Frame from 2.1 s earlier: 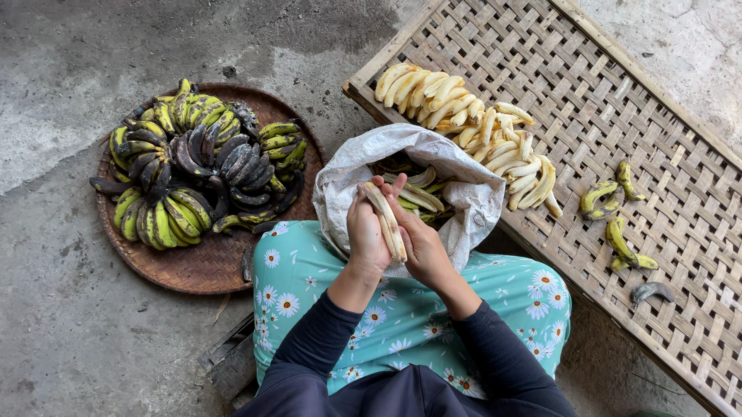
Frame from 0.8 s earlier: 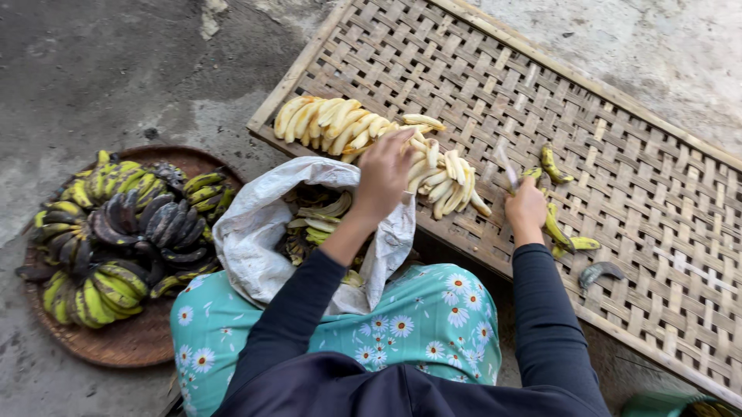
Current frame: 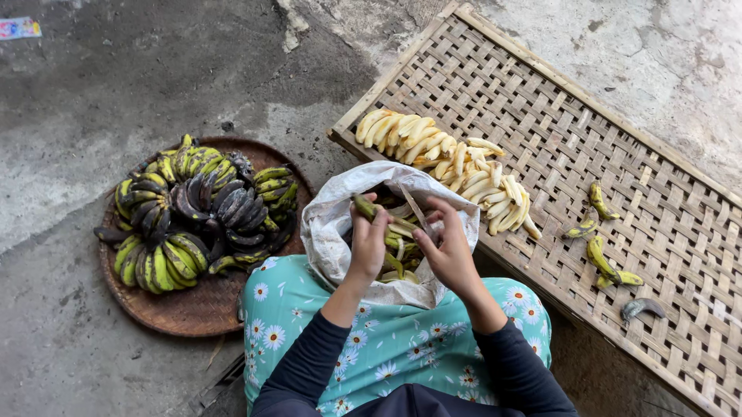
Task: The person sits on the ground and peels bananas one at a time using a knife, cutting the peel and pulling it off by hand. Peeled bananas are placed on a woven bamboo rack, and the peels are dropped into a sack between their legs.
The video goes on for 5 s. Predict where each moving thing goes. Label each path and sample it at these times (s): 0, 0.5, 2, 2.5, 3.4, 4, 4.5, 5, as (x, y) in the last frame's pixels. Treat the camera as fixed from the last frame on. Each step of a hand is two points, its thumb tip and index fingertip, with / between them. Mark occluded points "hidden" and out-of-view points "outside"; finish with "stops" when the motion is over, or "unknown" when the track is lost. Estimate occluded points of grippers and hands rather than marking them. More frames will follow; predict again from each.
kitchen knife: (415, 210) (388, 214) (455, 210) (420, 210) (411, 233) (369, 250) stops
small banana: (380, 215) (371, 216) (338, 202) (397, 224) (387, 233) (352, 227) stops
left hand: (387, 210)/(375, 193) (385, 225)/(390, 205) (329, 204)/(330, 186) (402, 232)/(398, 213) (364, 220)/(384, 212) (325, 190)/(336, 181) (323, 190)/(333, 182) (320, 194)/(330, 182)
right hand: (417, 230)/(425, 201) (400, 235)/(410, 203) (426, 211)/(423, 213) (408, 215)/(409, 213) (398, 238)/(403, 215) (384, 262)/(371, 233) stops

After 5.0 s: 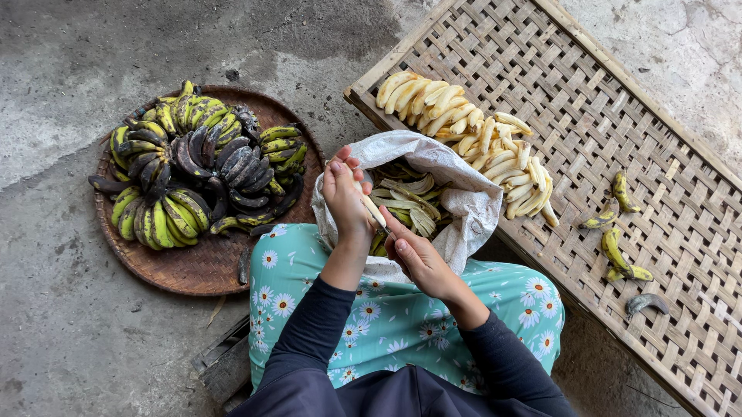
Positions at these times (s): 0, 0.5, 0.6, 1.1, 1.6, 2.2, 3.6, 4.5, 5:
kitchen knife: (383, 227) hidden hidden hidden (634, 185) (585, 242) (487, 188) (470, 181) (446, 190)
small banana: (370, 206) (380, 213) (385, 217) (411, 213) (531, 172) (556, 170) hidden hidden hidden
small spotted banana: (599, 218) (599, 218) (599, 218) (599, 218) (599, 218) (599, 199) (414, 215) (400, 213) (422, 197)
left hand: (336, 161)/(347, 149) (350, 176)/(363, 162) (356, 179)/(369, 167) (392, 180)/(406, 163) (523, 183)/(521, 170) (488, 134)/(503, 104) (406, 232)/(421, 213) (404, 200)/(411, 204) (425, 202)/(429, 188)
right hand: (397, 241)/(383, 210) (392, 237)/(383, 203) (393, 234)/(385, 199) (406, 220)/(409, 179) (617, 199)/(651, 199) (594, 204)/(608, 206) (496, 176)/(493, 171) (463, 180)/(468, 164) (436, 184)/(439, 184)

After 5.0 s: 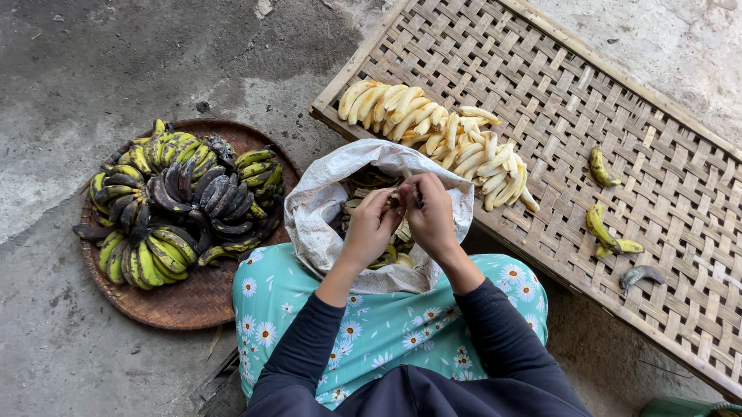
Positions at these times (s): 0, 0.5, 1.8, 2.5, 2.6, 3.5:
kitchen knife: (415, 192) (441, 188) (463, 172) (354, 240) (351, 243) (364, 226)
small spotted banana: (393, 203) (332, 180) (332, 191) (339, 207) (339, 208) (356, 222)
left hand: (397, 207)/(399, 192) (310, 180)/(310, 162) (306, 178)/(302, 159) (312, 184)/(325, 169) (313, 184)/(326, 170) (329, 195)/(343, 190)
right hand: (404, 188)/(408, 187) (420, 183)/(427, 175) (436, 187)/(436, 191) (371, 250)/(358, 216) (368, 253)/(352, 221) (369, 238)/(357, 207)

